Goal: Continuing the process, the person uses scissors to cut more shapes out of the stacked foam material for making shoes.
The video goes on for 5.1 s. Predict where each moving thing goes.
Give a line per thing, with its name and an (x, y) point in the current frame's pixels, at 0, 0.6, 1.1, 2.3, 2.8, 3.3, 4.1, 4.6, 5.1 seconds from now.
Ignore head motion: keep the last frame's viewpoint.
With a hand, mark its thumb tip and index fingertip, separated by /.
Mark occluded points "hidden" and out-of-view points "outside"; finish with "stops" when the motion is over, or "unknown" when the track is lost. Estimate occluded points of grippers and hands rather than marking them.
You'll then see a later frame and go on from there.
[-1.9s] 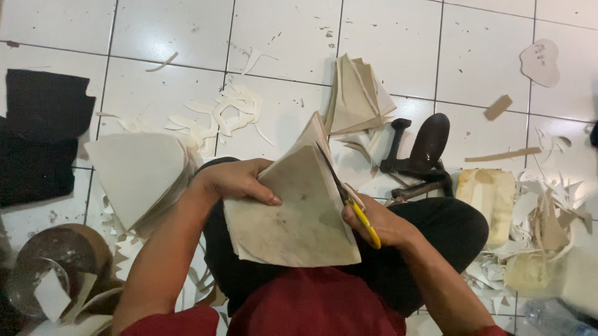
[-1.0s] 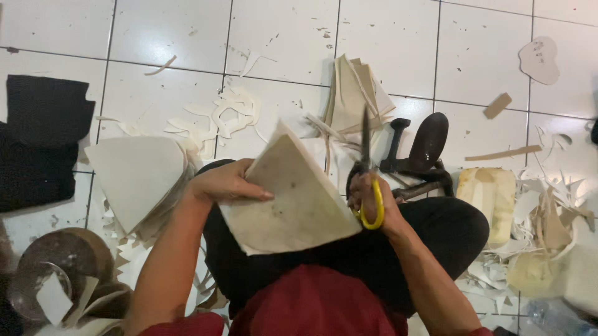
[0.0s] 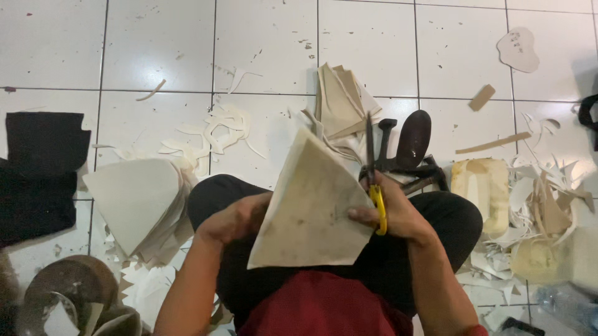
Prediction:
yellow-handled scissors: (372, 179) (359, 181) (321, 210) (390, 163) (353, 185) (344, 191) (350, 188) (343, 203) (342, 198)
stained rounded template: (310, 207) (245, 122) (239, 114) (298, 164) (274, 154) (281, 157) (280, 163) (260, 169) (261, 170)
thin stack of foam sheets: (306, 198) (254, 115) (244, 105) (295, 155) (268, 143) (276, 145) (269, 150) (251, 157) (251, 157)
left hand: (245, 252)/(293, 207) (265, 167)/(259, 147) (260, 156)/(262, 140) (297, 211)/(291, 182) (266, 183)/(254, 161) (265, 187)/(262, 171) (263, 190)/(265, 171) (237, 185)/(236, 160) (236, 187)/(235, 164)
right hand: (350, 218)/(361, 196) (348, 195)/(346, 187) (325, 224)/(304, 219) (343, 178)/(360, 157) (358, 195)/(355, 199) (346, 199)/(327, 206) (348, 197)/(333, 208) (344, 214)/(325, 208) (343, 213)/(326, 206)

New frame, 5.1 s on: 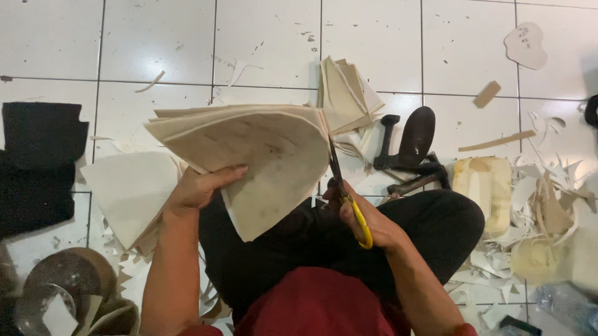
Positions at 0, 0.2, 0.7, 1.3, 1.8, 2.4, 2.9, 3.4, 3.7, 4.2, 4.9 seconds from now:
yellow-handled scissors: (344, 194) (347, 190) (347, 194) (348, 192) (346, 175) (336, 195) (333, 212) stops
stained rounded template: (262, 164) (265, 168) (262, 169) (261, 179) (246, 163) (276, 177) (282, 192) (285, 205) (287, 203) (286, 198) (290, 203)
thin stack of foam sheets: (252, 151) (256, 155) (253, 155) (254, 164) (243, 155) (273, 169) (277, 180) (278, 190) (279, 187) (274, 183) (273, 180)
left hand: (237, 181)/(236, 157) (242, 181)/(245, 158) (242, 179)/(245, 153) (249, 186)/(253, 160) (236, 177)/(235, 148) (262, 183)/(259, 168) (274, 182)/(275, 179) (264, 178)/(273, 178) (260, 178)/(275, 177) (272, 174)/(281, 179) (280, 179)/(283, 182)
right hand: (345, 210)/(327, 202) (347, 205)/(330, 202) (341, 204)/(339, 215) (343, 203)/(344, 207) (338, 189)/(353, 195) (333, 187)/(344, 180) (322, 188)/(329, 171) (318, 199)/(332, 183) (331, 187)/(338, 185) (303, 193)/(317, 169) (312, 185)/(318, 178)

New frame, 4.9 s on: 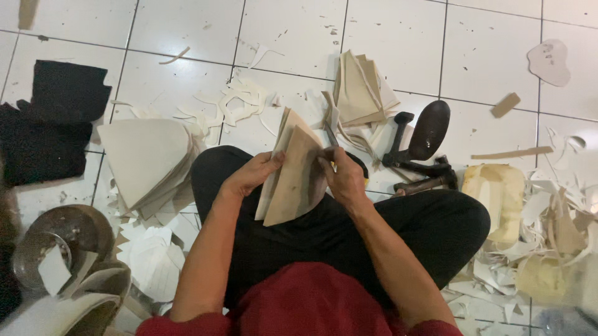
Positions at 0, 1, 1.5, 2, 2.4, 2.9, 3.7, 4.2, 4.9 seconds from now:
thin stack of foam sheets: (282, 159) (307, 149) (350, 156) (347, 157) (344, 155) (340, 153) (157, 130) (145, 155) hidden
left hand: (289, 156)/(292, 164) (303, 151)/(299, 146) (362, 167)/(352, 145) (342, 159)/(345, 152) (353, 169)/(348, 154) (356, 174)/(352, 161) (132, 144)/(126, 124) (132, 174)/(101, 159) (171, 203)/(152, 163)
right hand: (320, 167)/(327, 161) (338, 164)/(337, 155) (356, 156)/(347, 149) (364, 159)/(347, 160) (367, 151)/(344, 160) (342, 165)/(342, 154) (334, 167)/(339, 161) (324, 180)/(330, 175) (322, 182)/(329, 177)

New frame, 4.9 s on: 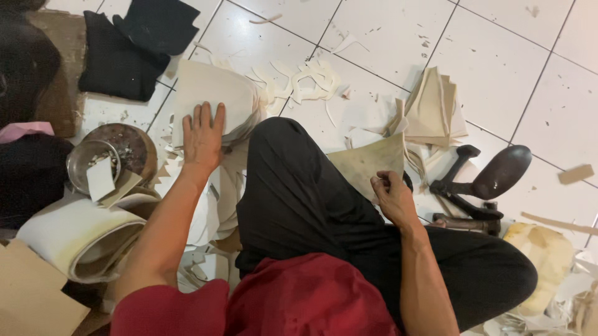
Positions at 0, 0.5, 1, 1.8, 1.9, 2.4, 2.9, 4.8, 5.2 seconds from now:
thick stack of rounded foam pieces: (217, 103) (217, 103) (216, 100) (198, 67) (195, 61) (345, 138) (345, 184) outside outside
left hand: (223, 153)/(222, 109) (224, 151)/(226, 110) (221, 132)/(228, 107) (190, 101)/(164, 62) (183, 94)/(151, 52) (319, 190)/(324, 154) (335, 267)/(355, 219) (348, 158)/(353, 152) (349, 160)/(353, 152)
right hand: (374, 183)/(380, 180) (374, 182)/(379, 181) (374, 184)/(379, 181) (377, 184)/(380, 179) (378, 182)/(380, 177) (433, 188)/(376, 167) (386, 199)/(382, 181) outside outside

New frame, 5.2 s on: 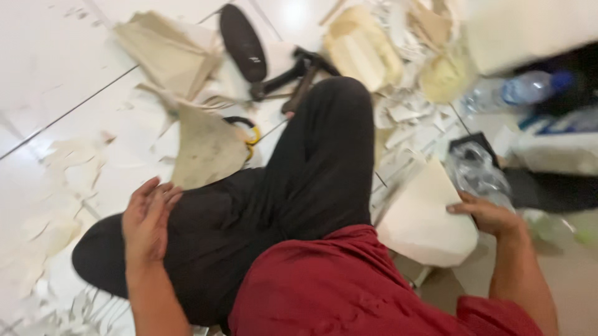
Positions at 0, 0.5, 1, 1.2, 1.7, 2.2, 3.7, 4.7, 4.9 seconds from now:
yellow-handled scissors: (247, 133) (247, 133) (247, 133) (247, 133) (247, 133) (213, 133) (243, 65) (289, 56) (287, 47)
stained rounded template: (207, 145) (207, 145) (213, 145) (213, 146) (180, 133) (132, 153) (210, 144) (248, 94) (237, 92)
thick stack of rounded foam pieces: (428, 219) (418, 209) (428, 226) (425, 221) (433, 201) stops
left hand: (160, 201)/(156, 187) (175, 187)/(166, 178) (206, 178)/(174, 157) (205, 183)/(174, 161) (151, 168)/(148, 160) (112, 177)/(106, 173) (207, 176)/(168, 152) (197, 161)/(165, 154) (189, 125)/(147, 107)
right hand: (449, 216)/(440, 199) (439, 206)/(440, 192) (460, 230)/(461, 221) (458, 228)/(458, 208) (275, 135)/(274, 124) (233, 146)/(230, 134) (234, 98)/(238, 88) (261, 90)/(275, 77) (258, 76)/(273, 70)

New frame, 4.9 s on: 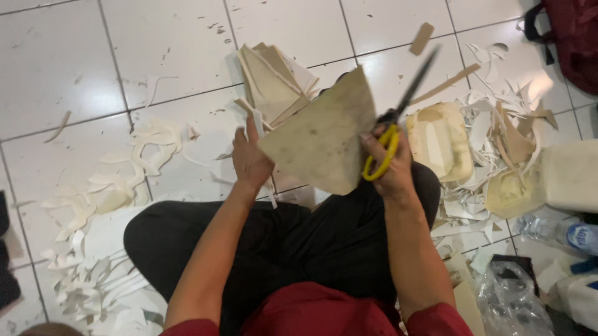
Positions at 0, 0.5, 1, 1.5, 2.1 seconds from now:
yellow-handled scissors: (392, 123) (370, 106) (386, 111) (364, 117) (364, 122)
stained rounded template: (325, 138) (323, 127) (339, 128) (326, 136) (334, 142)
bunch of beige foam offcuts: (275, 82) (262, 77) (179, 77) outside outside
left hand: (274, 151)/(249, 124) (274, 113)/(278, 102) (178, 80)/(182, 68) (577, 131)/outside outside
right hand: (362, 141)/(375, 139) (346, 130)/(358, 124) (361, 130)/(371, 132) (343, 139)/(353, 132) (373, 133)/(374, 123)

